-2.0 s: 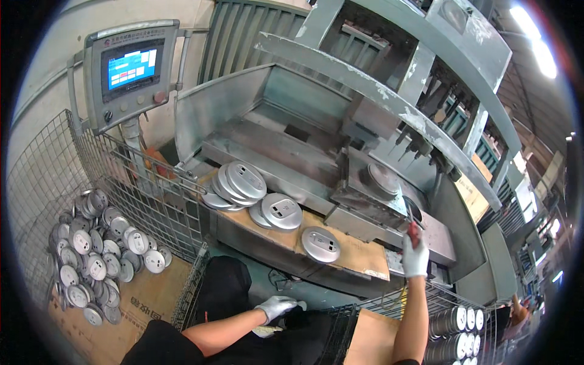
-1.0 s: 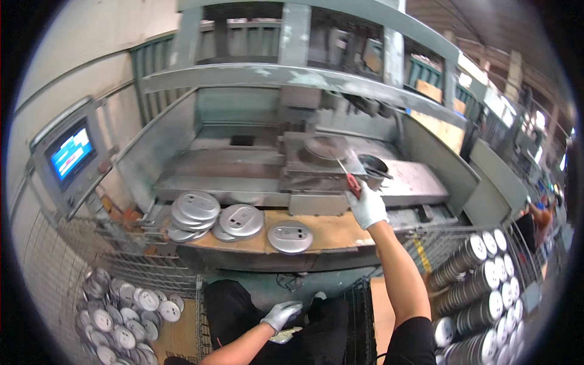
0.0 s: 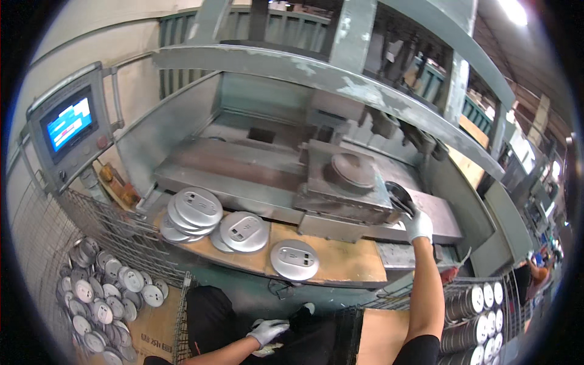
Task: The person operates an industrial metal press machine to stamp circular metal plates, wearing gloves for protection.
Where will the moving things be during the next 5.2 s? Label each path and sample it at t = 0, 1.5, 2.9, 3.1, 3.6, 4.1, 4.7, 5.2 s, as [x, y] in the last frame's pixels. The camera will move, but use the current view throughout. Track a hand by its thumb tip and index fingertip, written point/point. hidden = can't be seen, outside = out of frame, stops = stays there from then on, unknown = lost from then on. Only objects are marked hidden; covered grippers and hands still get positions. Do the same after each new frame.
round metal plate: [294, 260] [297, 256] [298, 256] [298, 257] [296, 256] [298, 257] [305, 256] [336, 176]
left hand: [287, 326]/[287, 323] [313, 273]/[300, 241] [316, 271]/[303, 242] [316, 270]/[303, 241] [315, 271]/[302, 242] [318, 271]/[304, 240] [314, 278]/[302, 230] [346, 198]/[325, 158]
right hand: [404, 215]/[408, 204] [409, 203]/[409, 200] [417, 207]/[415, 207] [421, 213]/[420, 211] [404, 193]/[406, 181] [425, 196]/[428, 190] [406, 235]/[405, 232] [415, 245]/[420, 237]

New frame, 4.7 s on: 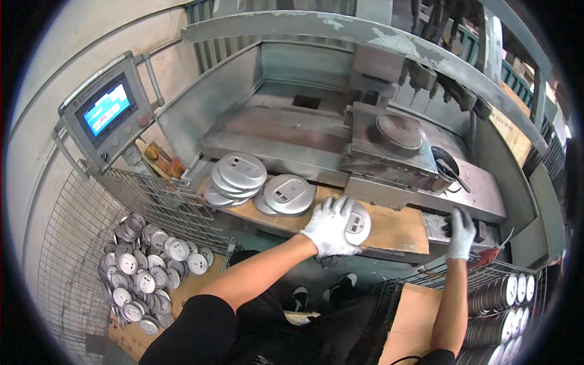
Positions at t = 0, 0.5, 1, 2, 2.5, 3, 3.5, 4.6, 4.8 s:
red air blow gun: [489, 255] [489, 255] [489, 255] [489, 255] [489, 255] [489, 255] [489, 255] [503, 249] [456, 188]
round metal plate: [348, 224] [379, 139] [403, 130] stops
round metal plate: [289, 193] [289, 193] [289, 193] [289, 193] [293, 197] [320, 192] [356, 222] [345, 222] [346, 222]
left hand: [356, 248]/[346, 197] [390, 163]/[368, 122] [418, 141]/[391, 117] [301, 165]/[290, 145] [309, 217]/[298, 179] [337, 206]/[325, 167] [366, 222]/[351, 184] [360, 240]/[346, 203] [358, 240]/[345, 205]
right hand: [451, 209]/[451, 205] [459, 221]/[465, 213] [459, 235]/[460, 234] [466, 237]/[467, 234] [468, 234]/[470, 233] [458, 233]/[471, 221] [372, 227]/[370, 221] [494, 241]/[501, 241] [449, 193]/[455, 180]

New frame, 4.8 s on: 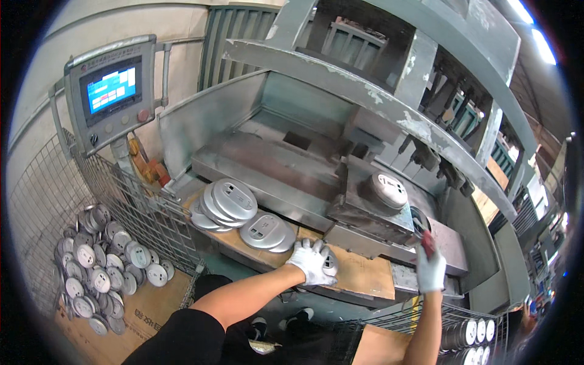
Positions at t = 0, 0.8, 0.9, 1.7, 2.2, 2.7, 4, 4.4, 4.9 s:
red air blow gun: [428, 243] [422, 235] [436, 250] [452, 300] stops
round metal plate: [389, 189] [389, 189] [389, 189] [380, 186] [386, 188] [361, 277] [366, 282] stops
round metal plate: [320, 262] [320, 263] [316, 263] [316, 263] [317, 263] [318, 260] [390, 188] stops
left hand: [330, 280]/[322, 246] [328, 283]/[319, 245] [328, 285]/[319, 245] [328, 281]/[319, 248] [329, 283]/[320, 248] [328, 279]/[320, 245] [393, 206]/[382, 176] [260, 166]/[251, 154] [249, 224]/[242, 183]
right hand: [421, 246]/[427, 236] [410, 239]/[417, 229] [426, 253]/[434, 239] [375, 200]/[396, 184] [371, 204]/[390, 182] [341, 288]/[360, 267] [423, 286]/[423, 286] [426, 282]/[429, 281] [430, 281]/[431, 281]

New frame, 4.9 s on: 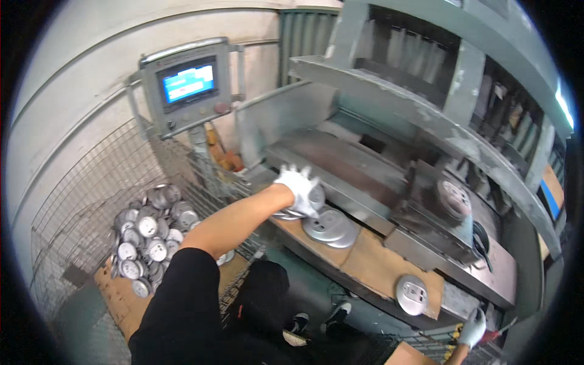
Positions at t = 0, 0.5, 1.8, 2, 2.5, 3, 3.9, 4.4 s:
red air blow gun: [491, 336] [491, 336] [493, 335] [509, 309] [474, 226] [510, 327] [492, 337] [492, 337]
round metal plate: [454, 198] [454, 198] [454, 198] [454, 198] [454, 198] [454, 198] [469, 205] [430, 277]
round metal plate: [306, 193] [352, 225] [367, 268] [371, 271] [371, 268] [372, 268] [378, 275] [370, 269]
left hand: [316, 218]/[315, 179] [360, 208]/[372, 207] [364, 270]/[358, 252] [377, 289]/[388, 255] [377, 290]/[380, 253] [378, 288]/[380, 251] [385, 296]/[387, 258] [377, 288]/[377, 251]
right hand: [476, 310]/[477, 310] [437, 301]/[459, 288] [486, 333]/[489, 337] [499, 307]/[507, 304] [467, 232]/[476, 235] [506, 321]/[516, 318] [452, 206]/[466, 193] [409, 290]/[439, 264]

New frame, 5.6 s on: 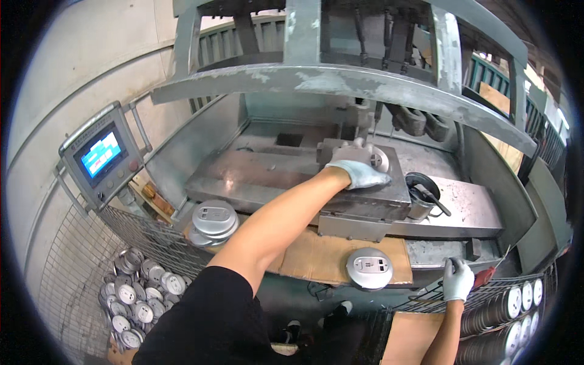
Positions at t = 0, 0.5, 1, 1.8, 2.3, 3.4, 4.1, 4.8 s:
red air blow gun: [484, 276] [484, 276] [484, 276] [484, 276] [488, 277] [403, 189] [435, 201] [483, 277]
round metal plate: [254, 235] [254, 235] [254, 235] [256, 236] [264, 238] [306, 255] [302, 253] [312, 257]
left hand: [388, 180]/[371, 150] [392, 175]/[369, 147] [318, 181]/[306, 160] [255, 263]/[282, 222] [266, 261]/[287, 217] [300, 281]/[326, 242] [315, 258]/[307, 224] [325, 272]/[310, 232]
right hand: [451, 260]/[451, 259] [450, 262]/[452, 259] [456, 259]/[458, 258] [456, 257]/[457, 256] [483, 274]/[502, 266] [408, 199]/[415, 194] [430, 206]/[433, 202] [442, 214]/[462, 195]

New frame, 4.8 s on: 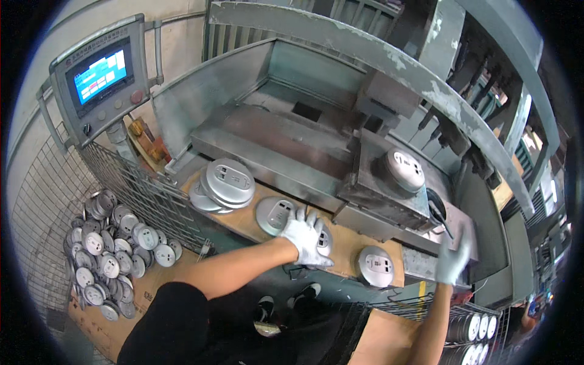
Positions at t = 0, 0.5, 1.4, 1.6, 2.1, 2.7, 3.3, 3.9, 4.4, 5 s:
round metal plate: [406, 171] [408, 168] [375, 260] [375, 257] [377, 264] stops
round metal plate: [313, 242] [316, 244] [310, 238] [314, 235] [402, 168] stops
small stack of round metal plates: [230, 181] [230, 181] [230, 181] [230, 181] [230, 181] [230, 181] [230, 181] [230, 181] [232, 183] [329, 248]
left hand: [328, 262]/[318, 217] [329, 263]/[320, 223] [324, 258]/[312, 216] [325, 256]/[312, 214] [407, 197]/[386, 161] [417, 184]/[394, 149] [412, 188]/[396, 154] [244, 173]/[231, 146] [248, 204]/[241, 163] [312, 212]/[335, 218]
right hand: [444, 235]/[464, 224] [411, 154]/[406, 152] [354, 271]/[375, 244] [356, 270]/[379, 243] [431, 273]/[433, 273] [434, 275]/[435, 273] [435, 276]/[435, 274] [438, 269]/[441, 267] [438, 271]/[439, 270] [304, 280]/[319, 254]

